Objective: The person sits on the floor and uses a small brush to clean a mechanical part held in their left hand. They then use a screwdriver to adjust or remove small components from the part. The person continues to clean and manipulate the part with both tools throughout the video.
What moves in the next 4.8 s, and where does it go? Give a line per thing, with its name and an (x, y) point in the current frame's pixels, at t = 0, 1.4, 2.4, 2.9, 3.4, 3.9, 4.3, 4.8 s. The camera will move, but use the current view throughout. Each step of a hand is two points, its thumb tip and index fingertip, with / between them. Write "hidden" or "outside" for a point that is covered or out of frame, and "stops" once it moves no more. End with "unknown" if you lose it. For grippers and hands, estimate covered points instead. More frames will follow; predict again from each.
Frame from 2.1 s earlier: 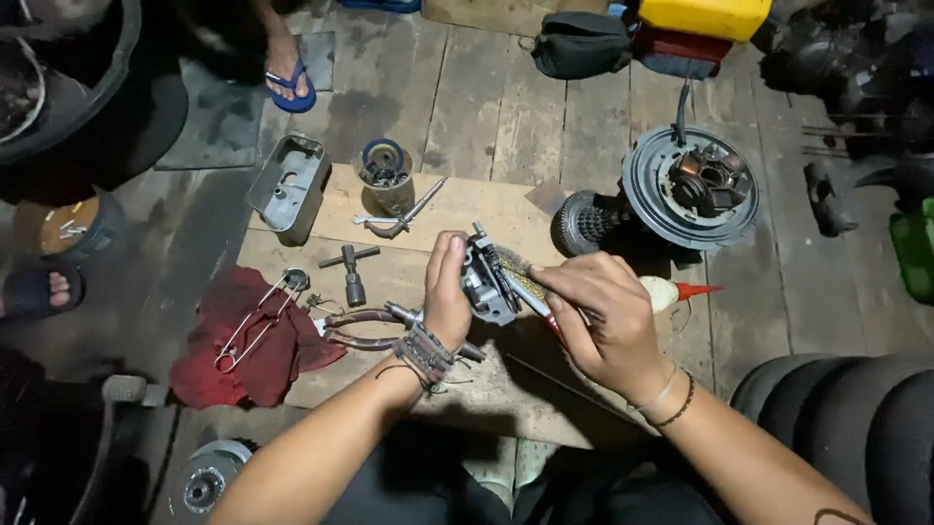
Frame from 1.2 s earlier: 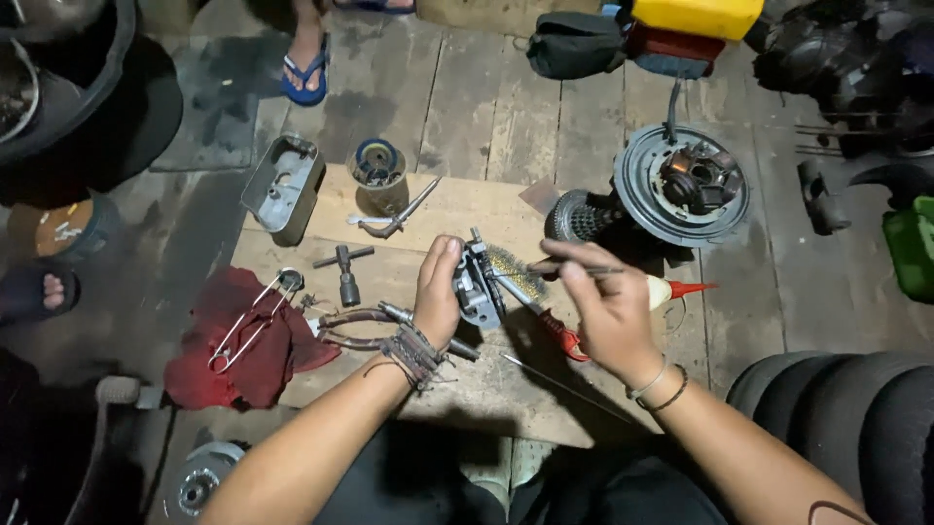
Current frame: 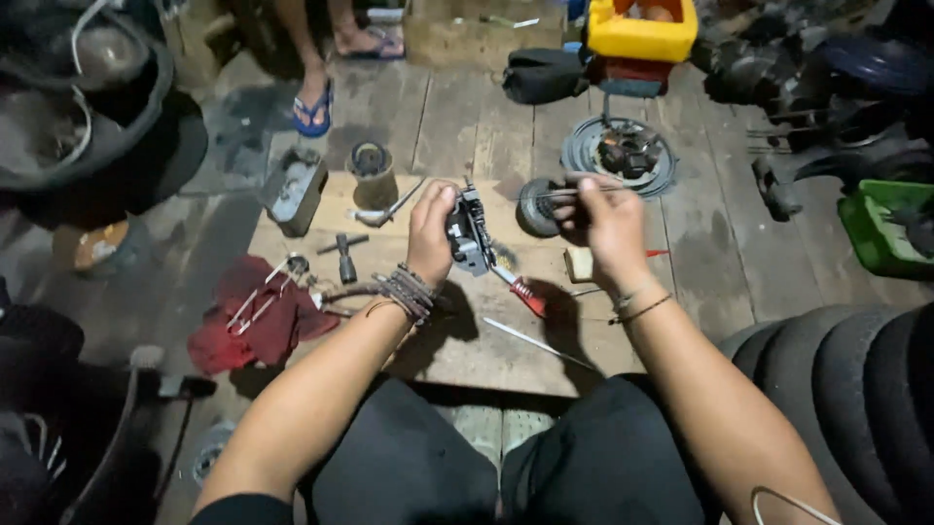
grey metal gear selector housing: (468, 233) (503, 235) (497, 243) (502, 246) (509, 246) (487, 237) (503, 239) (472, 226)
thin metal screwdriver-like tool: (581, 191) (577, 205) (600, 192) (574, 218) (542, 227) (549, 240) stops
left hand: (450, 188)/(462, 198) (483, 195)/(496, 204) (466, 207)/(479, 221) (477, 206)/(487, 225) (493, 206)/(494, 225) (459, 201)/(467, 219) (487, 205)/(490, 217) (441, 191)/(454, 198)
right hand: (584, 179)/(567, 183) (585, 188)/(560, 189) (615, 178)/(595, 164) (566, 211)/(547, 194) (544, 235)/(526, 223) (547, 240)/(528, 229) (526, 240)/(511, 227) (540, 243)/(521, 220)

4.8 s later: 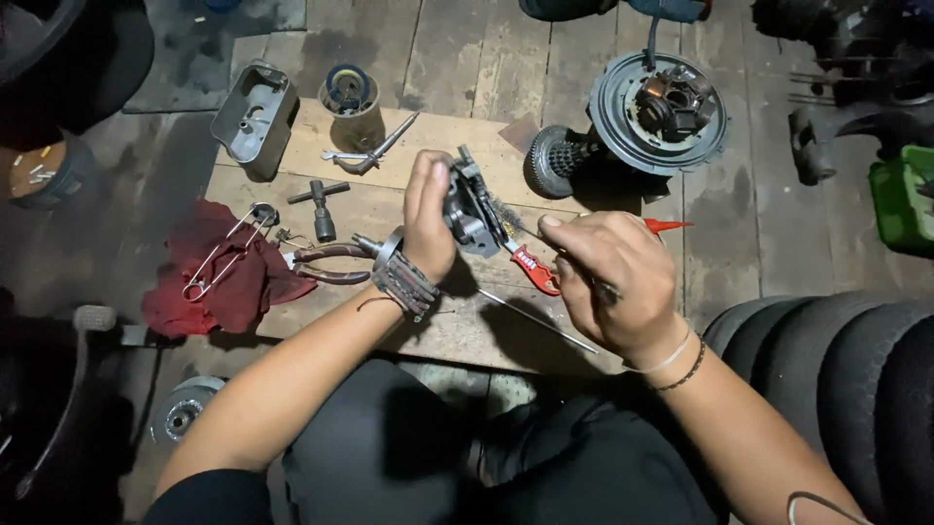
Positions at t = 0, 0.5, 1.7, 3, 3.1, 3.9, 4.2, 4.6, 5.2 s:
grey metal gear selector housing: (474, 209) (497, 226) (486, 220) (482, 217) (482, 219) (470, 223) (477, 226) (471, 229) (478, 233)
thin metal screwdriver-like tool: (569, 258) hidden hidden hidden hidden (623, 204) (578, 216) (600, 210) (597, 209)
left hand: (437, 163)/(453, 170) (471, 183)/(486, 197) (456, 194)/(471, 195) (453, 183)/(462, 205) (451, 184)/(458, 204) (443, 176)/(452, 197) (462, 178)/(467, 197) (457, 179)/(469, 190) (458, 186)/(467, 198)
right hand: (565, 259)/(543, 226) (535, 254)/(516, 237) (499, 267)/(484, 260) (511, 269)/(493, 251) (513, 266)/(494, 249) (611, 195)/(589, 180) (576, 207)/(557, 197) (608, 197)/(591, 183) (592, 201)/(571, 187)

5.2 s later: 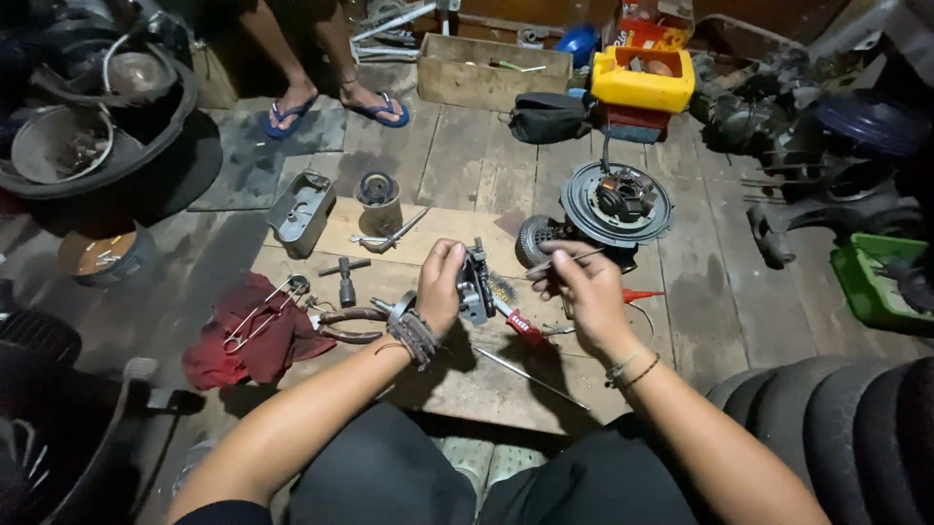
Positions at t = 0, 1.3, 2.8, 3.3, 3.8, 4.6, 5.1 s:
grey metal gear selector housing: (474, 284) (497, 287) (519, 279) (512, 271) (524, 262) (541, 282) (541, 283)
left hand: (458, 247)/(465, 258) (477, 249)/(486, 264) (500, 241)/(510, 246) (490, 220)/(515, 228) (488, 220)/(507, 233) (544, 234)/(557, 251) (529, 237)/(543, 258)
right hand: (558, 254)/(543, 246) (585, 252)/(569, 248) (577, 253)/(564, 247) (535, 285)/(535, 251) (522, 300)/(543, 247) (538, 311)/(555, 278) (535, 309)/(552, 286)

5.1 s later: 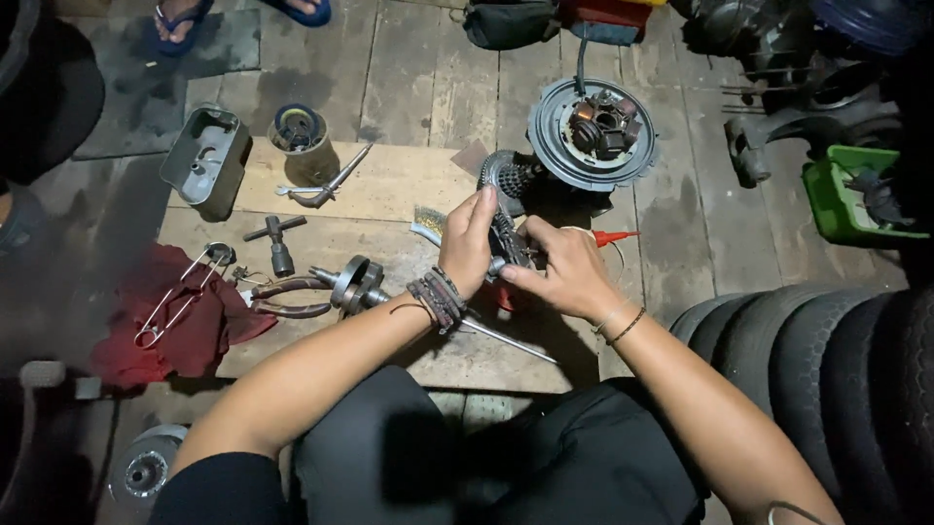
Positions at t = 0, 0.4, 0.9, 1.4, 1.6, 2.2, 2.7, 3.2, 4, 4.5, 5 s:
grey metal gear selector housing: (508, 245) (509, 241) (498, 242) (501, 253) (499, 245) (494, 244) (489, 222) (487, 221) (487, 222) (473, 219) (475, 225)
thin metal screwdriver-like tool: hidden hidden hidden hidden hidden hidden (586, 240) (560, 239) (554, 250) (550, 246) (538, 249)
left hand: (491, 192)/(509, 214) (496, 195)/(503, 220) (473, 181)/(505, 198) (490, 192)/(507, 218) (493, 186)/(512, 210) (466, 174)/(491, 182) (453, 171)/(471, 197) (432, 178)/(462, 188) (447, 174)/(467, 195) (430, 175)/(448, 178) (426, 179)/(453, 194)
right hand: (502, 277)/(521, 246) (509, 261)/(527, 257) (509, 268)/(520, 253) (511, 275)/(513, 253) (501, 272)/(509, 256) (524, 258)/(523, 221) (588, 235)/(558, 224) (567, 241)/(542, 236) (552, 246)/(526, 238) (557, 248)/(532, 242) (531, 246)/(514, 236)

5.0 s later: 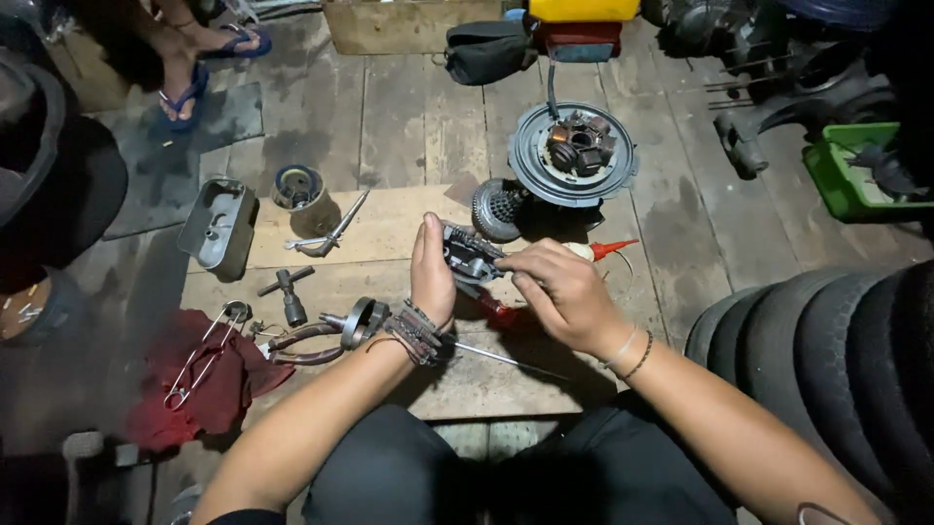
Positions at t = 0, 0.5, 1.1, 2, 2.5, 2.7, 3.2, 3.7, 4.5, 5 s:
grey metal gear selector housing: (470, 257) (463, 249) (467, 249) (466, 252) (461, 250) (460, 255) (452, 251) (432, 251) (352, 279) (411, 279)
thin metal screwdriver-like tool: (525, 276) (530, 267) (514, 281) (520, 280) (502, 287) (508, 283) (494, 313) (491, 302) (473, 293) hidden
left hand: (418, 220)/(446, 230) (406, 219)/(433, 228) (416, 213)/(435, 216) (418, 217)/(444, 236) (414, 211)/(423, 212) (415, 217)/(441, 227) (401, 212)/(426, 234) (382, 211)/(408, 231) (269, 251)/(308, 249) (348, 261)/(377, 247)
right hand: (517, 273)/(501, 265) (534, 273)/(508, 265) (514, 291)/(495, 282) (518, 288)/(498, 275) (507, 300)/(489, 289) (508, 290)/(488, 275) (494, 314)/(477, 307) (492, 308)/(470, 299) (452, 293)/(431, 281) (487, 270)/(463, 259)

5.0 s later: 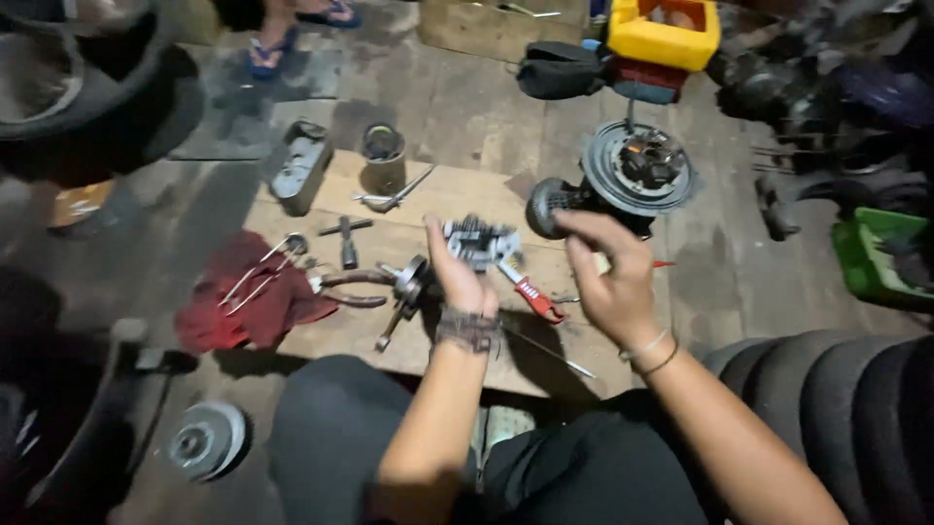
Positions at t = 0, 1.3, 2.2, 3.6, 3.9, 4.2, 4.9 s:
grey metal gear selector housing: (480, 244) (482, 235) (461, 230) (487, 243) (472, 237) (476, 239) (464, 235)
left hand: (432, 213)/(453, 209) (454, 222)/(452, 227) (420, 220)/(429, 226) (451, 215)/(460, 231) (434, 205)/(439, 225) (434, 207)/(443, 225) (425, 207)/(433, 226)
right hand: (575, 237)/(556, 222) (507, 270)/(499, 259) (507, 273)/(497, 266) (511, 271)/(499, 262) (518, 276)/(508, 266) (517, 283)/(500, 274) (509, 279)/(496, 272)

